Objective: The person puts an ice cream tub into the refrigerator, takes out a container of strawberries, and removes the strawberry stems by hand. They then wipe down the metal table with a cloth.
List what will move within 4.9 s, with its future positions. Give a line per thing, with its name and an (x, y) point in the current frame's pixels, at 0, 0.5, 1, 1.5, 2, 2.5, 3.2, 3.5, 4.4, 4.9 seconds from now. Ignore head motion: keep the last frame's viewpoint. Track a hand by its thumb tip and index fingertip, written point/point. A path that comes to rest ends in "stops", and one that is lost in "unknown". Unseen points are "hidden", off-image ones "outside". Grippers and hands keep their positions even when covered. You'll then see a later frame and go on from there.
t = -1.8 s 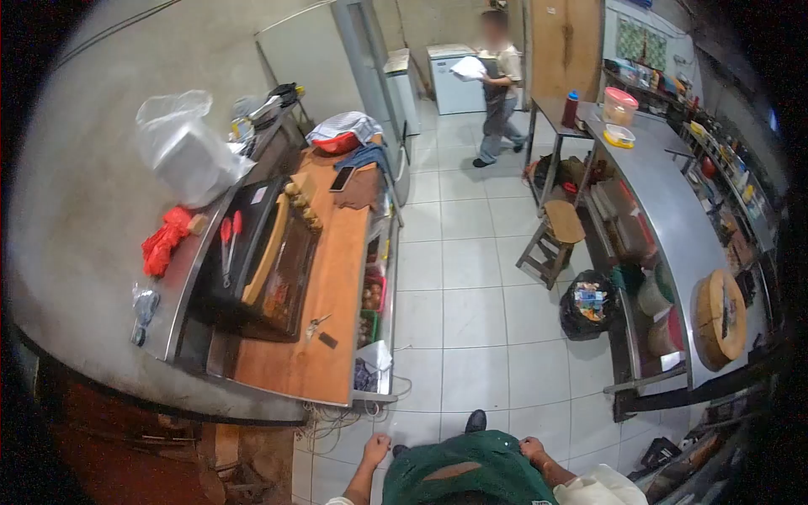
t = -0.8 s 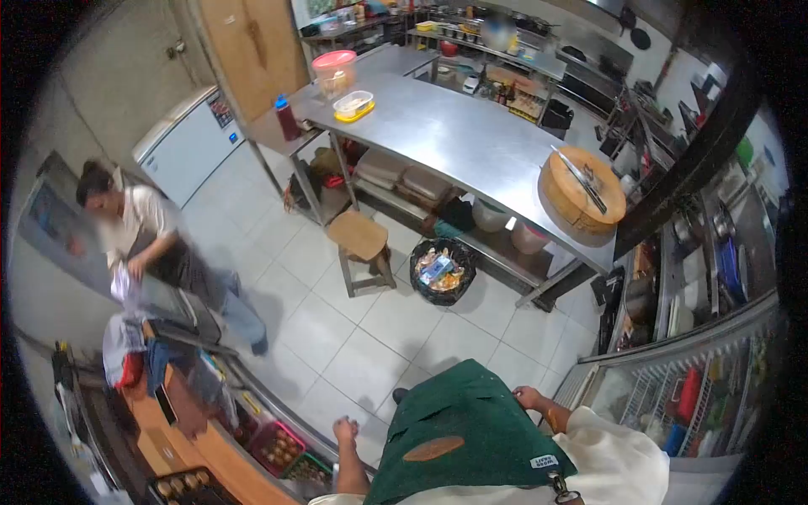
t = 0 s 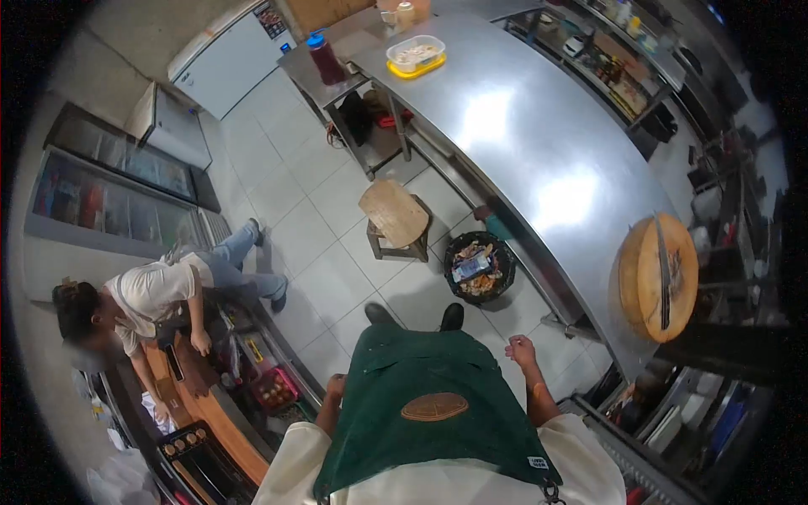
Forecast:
left hand: (348, 369)/(348, 372) (298, 304)/(298, 300) (264, 222)/(267, 225) (254, 193)/(255, 199) (270, 134)/(271, 138) (276, 116)/(277, 121) stops
right hand: (508, 336)/(507, 338) (427, 259)/(432, 259) (365, 92)/(379, 81) (392, 62)/(413, 50) (391, 58)/(405, 49) (395, 61)/(418, 41) (394, 52)/(405, 37) (390, 53)/(400, 46) (415, 60)/(438, 46) (416, 60)/(439, 46)

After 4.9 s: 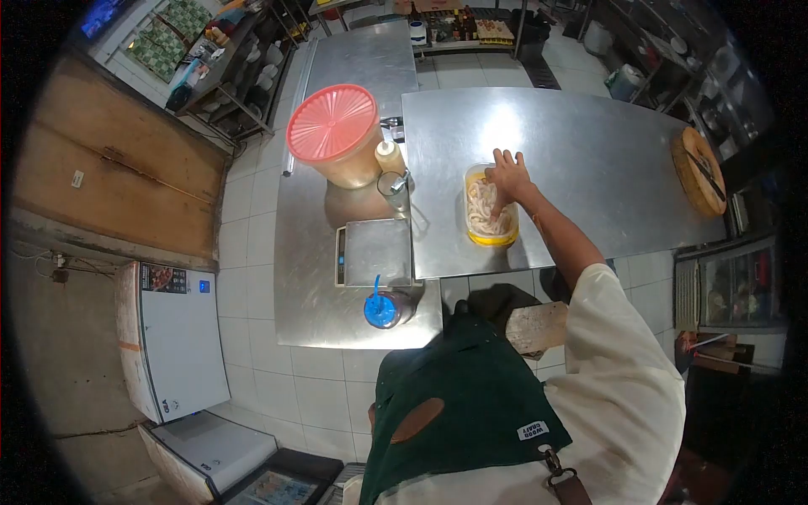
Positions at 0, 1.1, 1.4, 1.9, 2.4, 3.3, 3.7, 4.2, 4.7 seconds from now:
translucent ice cream tub with food: (487, 202) (489, 206) (488, 206) (490, 207) (490, 206) (475, 235) (485, 236) stops
yellow ice cream tub lid: (491, 239) (491, 239) (491, 239) (491, 239) (491, 239) (518, 212) (488, 227) (485, 236) (481, 235)
left hand: (379, 392)/(382, 393) (381, 392)/(384, 393) (381, 394)/(384, 395) (378, 390)/(379, 392) (468, 267)/(457, 264) (461, 259)/(460, 270) (468, 251)/(467, 254) (469, 246)/(456, 232) (470, 247)/(447, 219)
right hand: (499, 215)/(491, 174) (497, 193)/(495, 182) (495, 191)/(493, 182) (499, 183)/(499, 169) (521, 229)/(535, 212) (546, 214)/(551, 212) (487, 272)/(486, 261) (520, 237)/(518, 218) (514, 227)/(510, 212)

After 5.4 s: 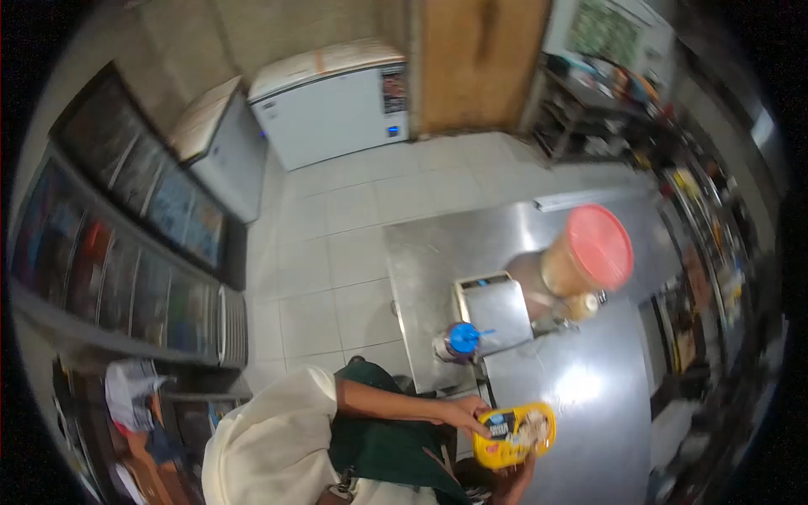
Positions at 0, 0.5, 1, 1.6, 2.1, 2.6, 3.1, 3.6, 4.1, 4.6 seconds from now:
translucent ice cream tub with food: (513, 439) (370, 382) (192, 286) (188, 189) (192, 168) (185, 162) (146, 167) (107, 162) (107, 170) (93, 157)
yellow ice cream tub lid: (514, 434) (384, 379) (228, 287) (216, 203) (219, 184) (216, 173) (185, 176) (135, 170) (121, 173) (119, 177)
black-framed glass fridge door: (151, 183) (151, 183) (151, 183) (151, 183) (116, 153) (114, 156) (143, 113) (166, 86) (166, 89) (155, 108)
left hand: (486, 436)/(493, 425) (339, 375)/(364, 360) (181, 278)/(195, 280) (139, 202)/(139, 217) (141, 202)/(129, 225) (140, 203)/(128, 220) (163, 187)/(157, 192) (185, 174)/(183, 177) (192, 175)/(186, 174) (176, 182)/(171, 188)
right hand: (534, 451)/(526, 442) (408, 371)/(424, 358) (224, 251)/(225, 260) (206, 169)/(208, 180) (209, 153)/(211, 163) (204, 144)/(206, 152) (166, 147)/(165, 157) (121, 147)/(121, 154) (110, 146)/(111, 153) (108, 182)/(107, 174)

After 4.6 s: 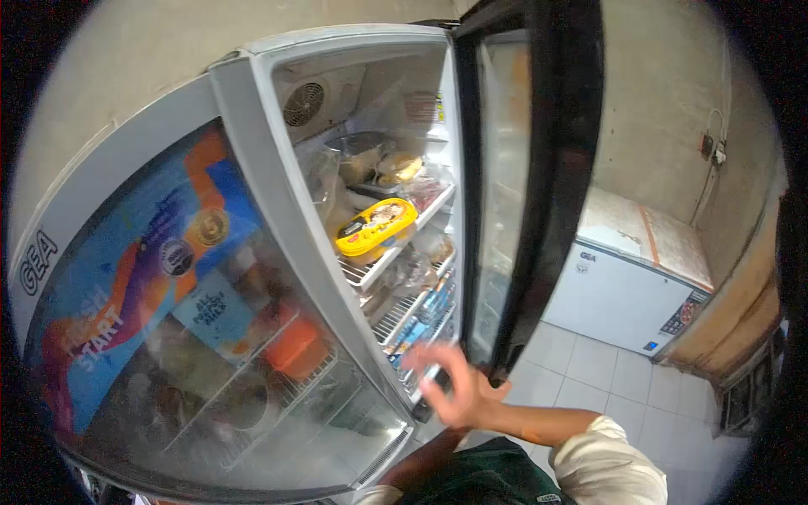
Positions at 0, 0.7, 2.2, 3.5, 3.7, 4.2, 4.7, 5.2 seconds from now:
black-framed glass fridge door: (524, 202) (422, 238) (347, 407) hidden hidden hidden hidden hidden
grey-framed glass fridge door: (208, 316) (208, 316) (245, 422) (547, 304) (532, 288) (502, 481) stops
left hand: (505, 381)/(484, 371) (420, 412)/(408, 412) outside outside/(283, 494) outside outside outside outside
right hand: (418, 376)/(419, 347) (518, 473)/(518, 471) outside outside/(515, 495) outside/(501, 504) outside outside outside

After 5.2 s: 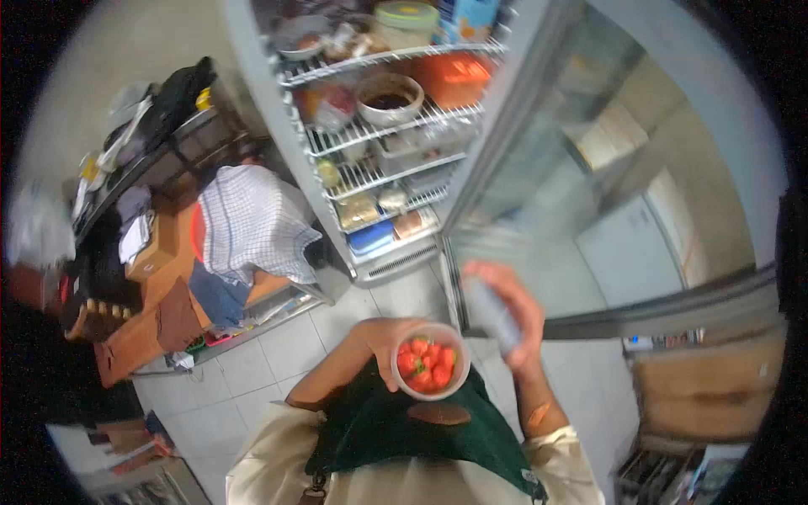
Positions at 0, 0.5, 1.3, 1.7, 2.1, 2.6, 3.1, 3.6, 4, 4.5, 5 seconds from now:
round clear strawberry container: (429, 361) (462, 325) (461, 319) (458, 314) (451, 314) (447, 312) (444, 315) (457, 333) (455, 339) (462, 361) (516, 424)
round bluish container lid: (491, 313) (477, 282) (474, 279) (467, 276) (466, 277) (463, 276) (463, 278) (471, 291) (470, 299) (488, 330) (546, 428)
small red strawberry: hidden hidden (480, 305) (474, 301) (539, 288) (535, 286) (516, 290) (473, 322) (465, 330) (480, 357) (548, 480)
left hand: (390, 389)/(451, 350) (455, 358)/(474, 292) (465, 350)/(471, 287) (459, 344)/(461, 282) (456, 347)/(456, 282) (452, 345)/(451, 281) (452, 347)/(453, 283) (461, 361)/(471, 299) (457, 370)/(468, 304) (457, 393)/(485, 336) (498, 448)/(541, 409)
right hand: (510, 353)/(478, 275) (502, 287)/(482, 286) (463, 307)/(476, 293) (467, 308)/(475, 294) (545, 292)/(525, 276) (549, 279)/(521, 283) (524, 288)/(510, 287) (471, 334)/(471, 315) (463, 342)/(466, 326) (476, 365)/(480, 349) (535, 435)/(541, 432)

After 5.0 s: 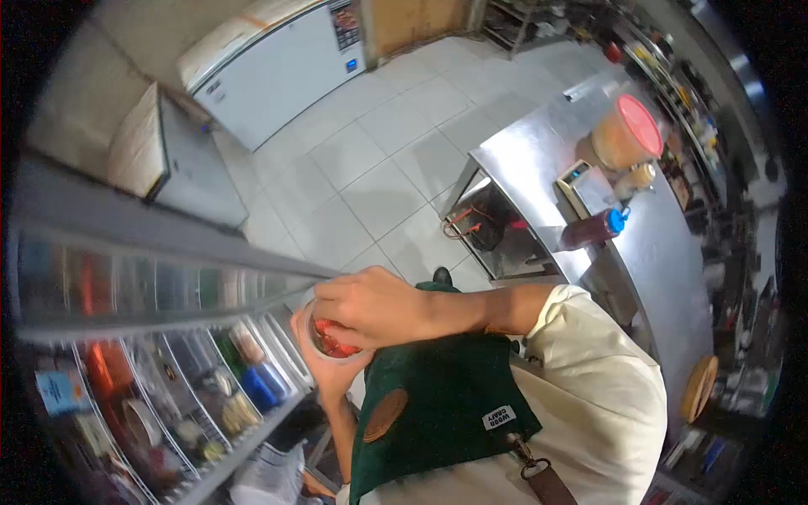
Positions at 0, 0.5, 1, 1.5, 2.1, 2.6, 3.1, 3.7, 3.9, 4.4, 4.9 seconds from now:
round clear strawberry container: (335, 332) (455, 202) (509, 114) (532, 72) (559, 87) (564, 96) (565, 93) (545, 87) (546, 86) (560, 85) (562, 100)
round bluish container lid: (346, 278) (458, 171) (521, 101) (547, 65) (574, 82) (573, 85) (577, 84) (560, 81) (561, 79) (571, 76) (573, 87)
small red strawberry: (418, 265) (517, 162) (544, 164) (534, 173) hidden hidden hidden (555, 152) (555, 152) (555, 152) hidden
red strawberry: hidden hidden hidden hidden hidden (583, 85) (588, 79) (578, 151) (552, 184) (585, 132) hidden
left hand: (374, 340)/(315, 302) (483, 226)/(441, 179) (524, 140)/(506, 100) (533, 92)/(541, 58) (563, 108)/(570, 77) (567, 118)/(575, 87) (570, 116)/(576, 86) (548, 109)/(550, 75) (549, 110)/(551, 69) (560, 108)/(568, 69) (558, 120)/(572, 85)
right hand: (330, 328)/(329, 314) (520, 163)/(523, 149) (548, 162)/(552, 153) (537, 169)/(545, 163) (571, 96)/(571, 91) (587, 90)/(589, 80) (591, 82)/(594, 76) (575, 154)/(581, 151) (553, 185)/(560, 176) (590, 128)/(594, 123) (580, 109)/(578, 97)

